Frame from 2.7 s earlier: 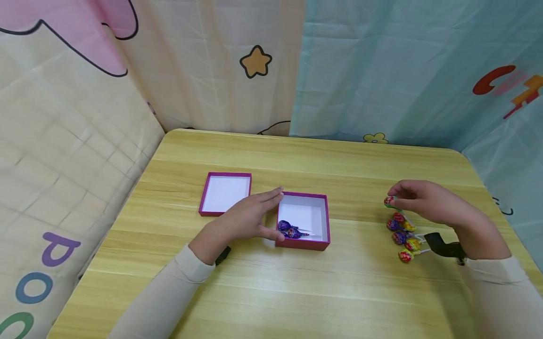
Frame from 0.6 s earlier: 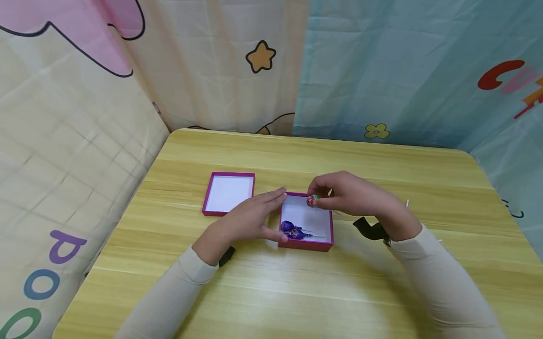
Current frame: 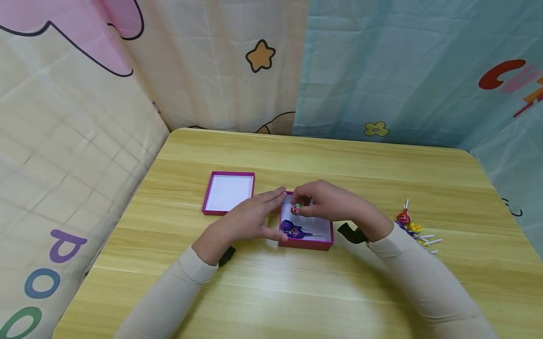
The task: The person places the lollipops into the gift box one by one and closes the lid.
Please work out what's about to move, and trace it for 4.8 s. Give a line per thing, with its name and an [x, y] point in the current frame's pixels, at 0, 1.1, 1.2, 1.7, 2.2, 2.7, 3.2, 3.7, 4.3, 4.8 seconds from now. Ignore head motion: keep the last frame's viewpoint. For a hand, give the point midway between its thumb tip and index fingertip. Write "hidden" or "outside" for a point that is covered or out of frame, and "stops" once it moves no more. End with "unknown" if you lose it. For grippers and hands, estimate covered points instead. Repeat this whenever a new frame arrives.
green-wrapped lollipop: [296, 209] [296, 218] stops
right hand: [291, 212] [292, 222] [292, 222] [292, 223] [293, 220] [309, 212] [343, 207] [378, 204] [394, 212] [397, 216]

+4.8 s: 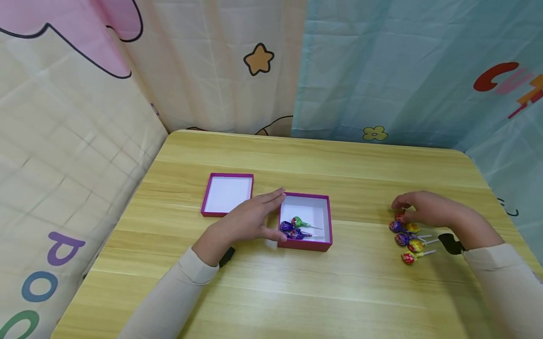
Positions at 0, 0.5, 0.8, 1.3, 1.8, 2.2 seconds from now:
red-wrapped lollipop: [400, 218] [400, 216] [399, 215] [397, 214] [397, 210] [394, 207]

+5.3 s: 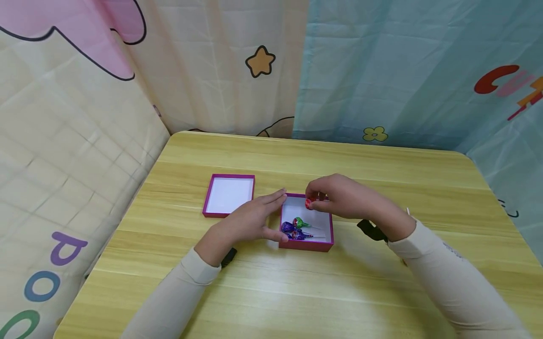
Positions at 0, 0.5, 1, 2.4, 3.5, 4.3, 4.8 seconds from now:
red-wrapped lollipop: [310, 203] [299, 210] [294, 211] [288, 213] stops
right hand: [306, 207] [296, 214] [290, 214] [285, 215] [295, 217] [296, 222] [299, 214]

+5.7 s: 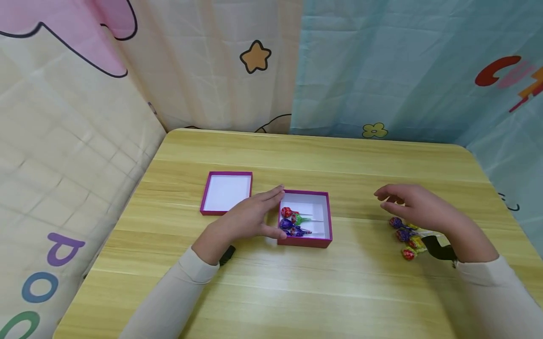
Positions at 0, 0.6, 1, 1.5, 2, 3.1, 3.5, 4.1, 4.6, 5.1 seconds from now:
yellow-wrapped lollipop: [412, 222] [412, 222] [412, 222] [412, 222] [412, 223] [413, 223] [412, 212] [387, 201] [367, 196] [347, 195]
right hand: [377, 202] [403, 212] [411, 220] [410, 222] [410, 224] [410, 226] [409, 216] [386, 204] [366, 200] [346, 199]

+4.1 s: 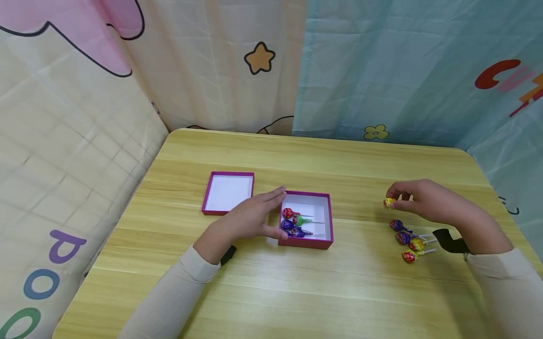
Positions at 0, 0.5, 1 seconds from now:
yellow-wrapped lollipop: [389, 202] [370, 197] [350, 195]
right hand: [388, 206] [368, 201] [349, 200]

